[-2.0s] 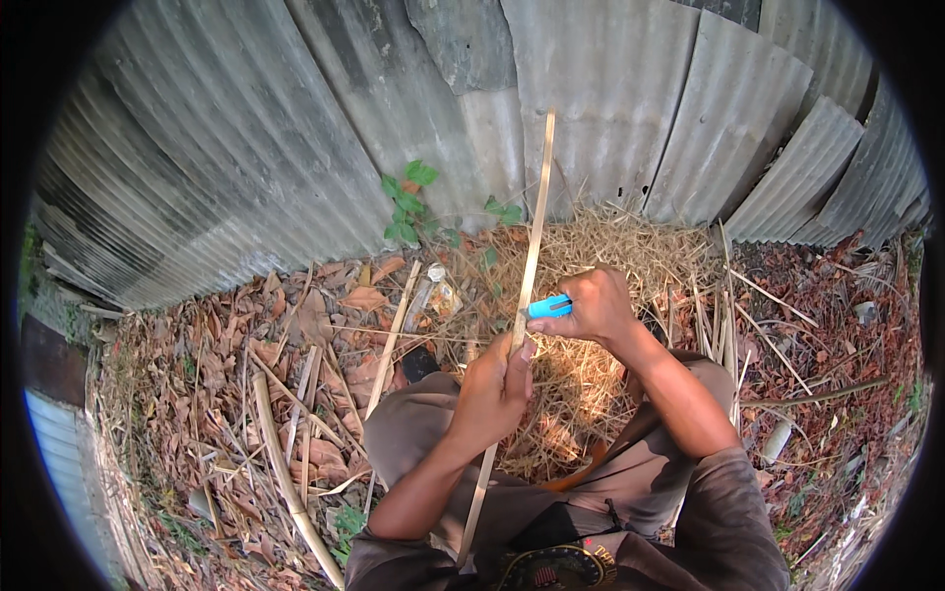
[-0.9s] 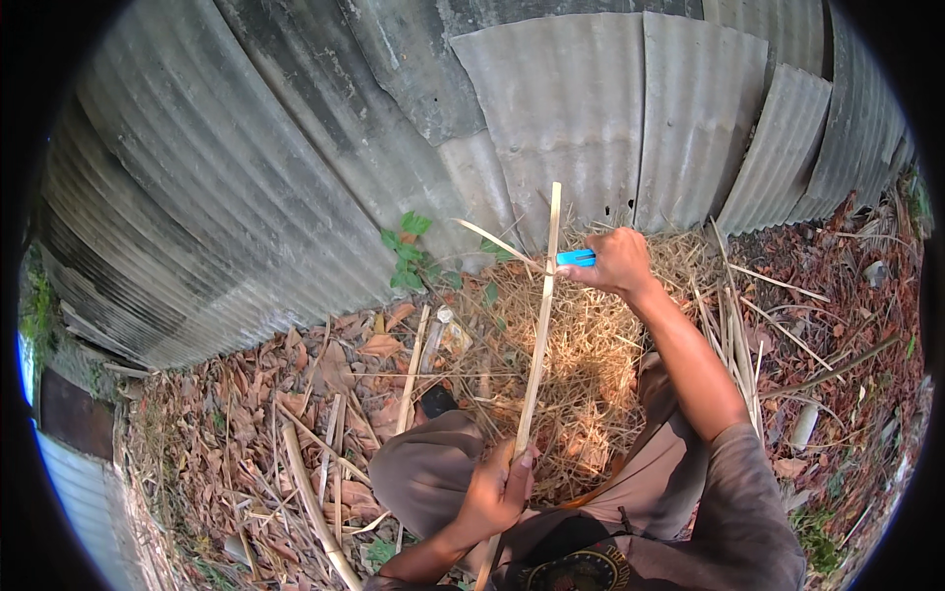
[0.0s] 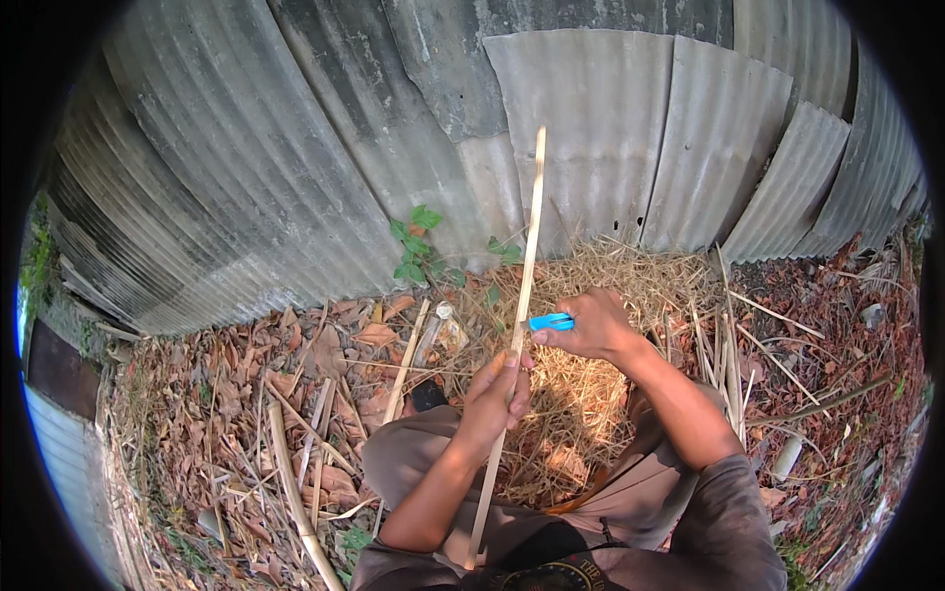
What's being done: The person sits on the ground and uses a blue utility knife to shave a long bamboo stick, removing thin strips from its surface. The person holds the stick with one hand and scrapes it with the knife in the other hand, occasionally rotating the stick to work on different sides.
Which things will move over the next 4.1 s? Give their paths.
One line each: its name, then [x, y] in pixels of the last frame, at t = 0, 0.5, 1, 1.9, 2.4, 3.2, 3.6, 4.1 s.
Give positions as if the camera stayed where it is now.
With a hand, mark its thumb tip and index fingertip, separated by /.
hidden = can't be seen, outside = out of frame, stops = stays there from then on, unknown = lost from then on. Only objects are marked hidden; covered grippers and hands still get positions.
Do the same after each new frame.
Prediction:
long thin bamboo stick: [517, 343] [519, 362] [533, 379] [493, 361] [524, 343] [544, 370] [612, 414] [510, 332]
blue utility knife: [554, 322] [555, 311] [582, 267] [582, 289] [555, 324] [596, 256] [659, 199] [573, 311]
left hand: [507, 353]/[529, 362] [512, 372]/[529, 387] [514, 399]/[531, 417] [486, 377]/[503, 392] [519, 361]/[534, 378] [530, 434]/[540, 450] [537, 493]/[547, 506] [509, 358]/[526, 371]
right hand: [534, 341]/[574, 330] [532, 329]/[573, 324] [545, 297]/[584, 299] [559, 299]/[596, 308] [535, 348]/[581, 323] [571, 265]/[609, 267] [628, 222]/[654, 245] [554, 326]/[591, 316]

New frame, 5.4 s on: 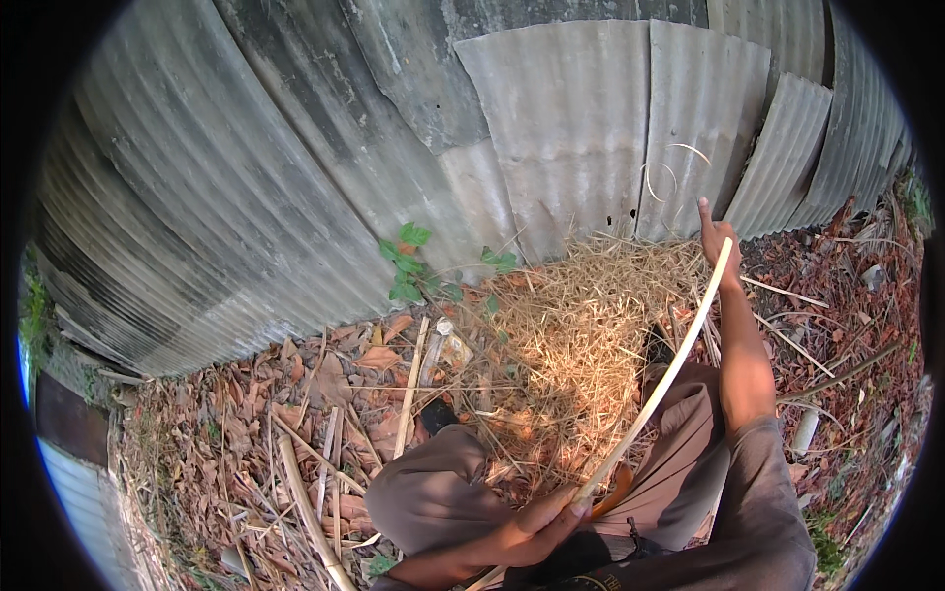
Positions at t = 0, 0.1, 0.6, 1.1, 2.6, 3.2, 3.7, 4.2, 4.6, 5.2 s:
long thin bamboo stick: [641, 423] [554, 401] [521, 380] [528, 394] [515, 375] [528, 376] [555, 387] [651, 414] [509, 379] [525, 377]
blue utility knife: hidden hidden [553, 366] [563, 333] [561, 369] [555, 361] [596, 271] [581, 318] [566, 361] [553, 367]
left hand: [566, 486]/[579, 487] [537, 463]/[557, 460] [522, 421]/[534, 418] [529, 434]/[532, 428] [513, 423]/[527, 425] [528, 419]/[532, 394] [548, 438]/[555, 411] [577, 480]/[590, 454] [509, 423]/[518, 400] [531, 425]/[531, 404]
right hand: [692, 200]/[700, 241] [684, 207]/[694, 247] [539, 394]/[579, 366] [547, 349]/[589, 341] [545, 388]/[586, 371] [541, 388]/[584, 353] [575, 283]/[611, 281] [703, 210]/[715, 250] [548, 376]/[587, 360] [539, 392]/[581, 357]

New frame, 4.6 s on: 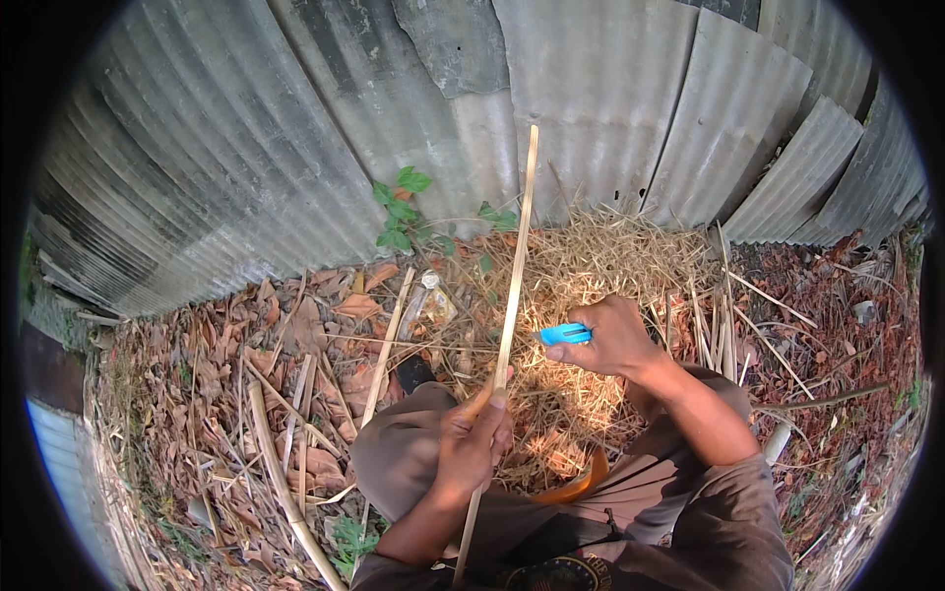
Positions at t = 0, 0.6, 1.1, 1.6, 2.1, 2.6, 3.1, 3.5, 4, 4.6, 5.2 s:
long thin bamboo stick: [505, 349] [523, 348] [542, 355] [566, 371] [524, 363] [517, 343] [556, 371] [609, 383] [514, 352] [524, 355] [562, 360]
blue utility knife: [567, 335] [551, 340] [582, 279] [624, 222] [657, 216] [548, 351] [607, 235] [699, 176] [560, 344] [558, 326] [616, 255]
left hand: [502, 398]/[512, 373] [525, 402]/[527, 379] [540, 412]/[546, 401] [550, 443]/[556, 426] [515, 421]/[525, 402] [512, 400]/[522, 379] [542, 432]/[554, 410] [555, 455]/[571, 432] [498, 391]/[525, 380] [521, 405]/[538, 389] [543, 442]/[561, 421]
right hand: [547, 350]/[588, 337] [534, 365]/[582, 333] [561, 294]/[605, 279] [604, 231]/[636, 232] [662, 218]/[679, 251] [530, 379]/[577, 349] [584, 245]/[621, 261] [694, 180]/[698, 222] [541, 363]/[583, 345] [551, 333]/[595, 313] [604, 251]/[637, 249]

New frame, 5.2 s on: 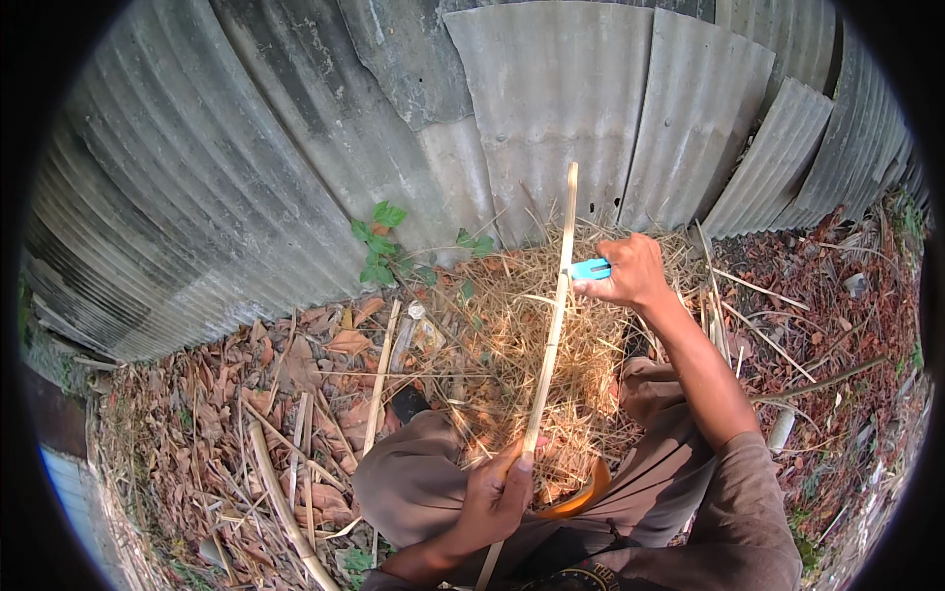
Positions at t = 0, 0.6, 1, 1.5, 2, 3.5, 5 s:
long thin bamboo stick: [545, 380] [533, 385] [506, 372] [508, 368] [546, 376] [512, 381] [526, 379]
blue utility knife: [592, 270] [618, 252] [537, 369] [539, 365] [589, 258] [546, 335] [651, 230]
left hand: [532, 461]/[550, 439] [523, 444]/[537, 423] [505, 429]/[515, 409] [509, 441]/[515, 417] [536, 463]/[537, 436] [512, 452]/[512, 426] [519, 449]/[528, 442]
right hand: [580, 268]/[614, 261] [598, 257]/[635, 280] [525, 401]/[572, 365] [525, 373]/[570, 348] [571, 262]/[606, 256] [530, 348]/[577, 338] [631, 229]/[666, 262]

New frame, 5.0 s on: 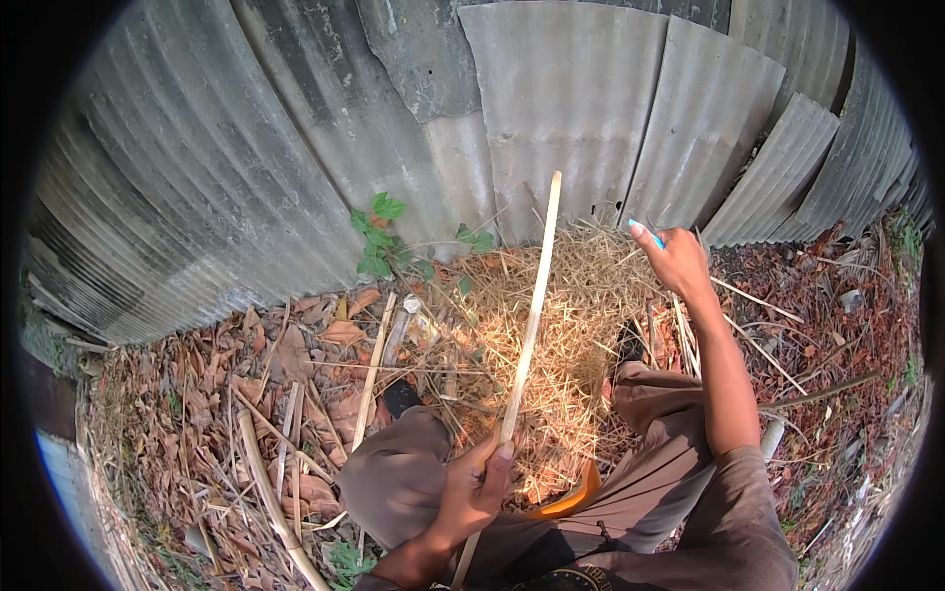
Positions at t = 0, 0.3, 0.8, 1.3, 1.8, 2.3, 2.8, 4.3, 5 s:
long thin bamboo stick: [520, 380] [496, 360] [508, 381] [516, 389] [491, 371] [542, 388] [503, 401] [482, 351] [522, 368]
blue utility knife: [650, 235] [530, 379] [546, 323] [560, 275] [521, 346] [595, 234] hidden [517, 317] [576, 265]
left hand: [511, 450]/[520, 444] [496, 431]/[498, 404] [503, 452]/[505, 433] [511, 453]/[508, 429] [495, 439]/[489, 414] [527, 461]/[529, 445] [498, 482]/[496, 460] [486, 401]/[478, 374] [513, 449]/[508, 414]
right hand: [630, 233]/[662, 268] [515, 405]/[564, 376] [528, 338]/[575, 332] [517, 341]/[562, 334] [511, 361]/[557, 332] [582, 242]/[614, 244] [685, 201]/[691, 236] [493, 350]/[542, 314] [550, 279]/[588, 268]

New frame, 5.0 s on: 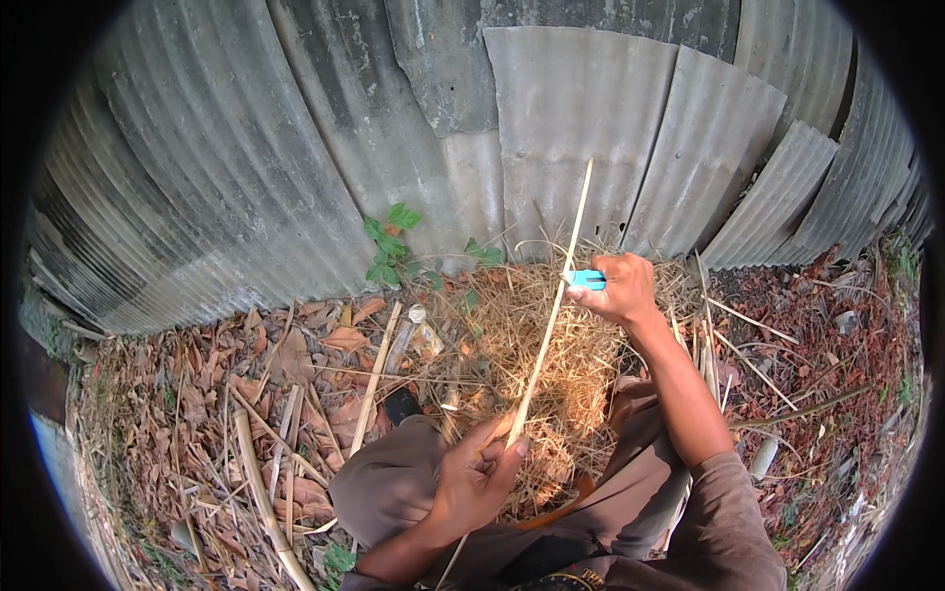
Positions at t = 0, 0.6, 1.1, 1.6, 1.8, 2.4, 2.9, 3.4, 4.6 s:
long thin bamboo stick: [536, 372] [496, 389] [501, 375] [515, 370] [531, 383] [491, 353] [528, 361] [518, 357] [502, 357]
blue utility knife: [588, 279] [644, 263] [535, 359] [553, 273] [590, 233] [552, 333] [568, 284] [554, 322] [557, 346]
left hand: [524, 449]/[520, 416] [497, 433]/[491, 412] [505, 414]/[497, 395] [519, 419]/[508, 403] [526, 442]/[519, 423] [488, 399]/[487, 382] [526, 426]/[519, 399] [517, 435]/[509, 411] [500, 407]/[494, 380]
right hand: [564, 290]/[597, 283] [621, 253]/[651, 287] [517, 383]/[553, 365] [527, 283]/[565, 287] [570, 232]/[599, 256] [529, 349]/[561, 340] [545, 294]/[581, 303] [531, 336]/[567, 334] [534, 367]/[574, 349]

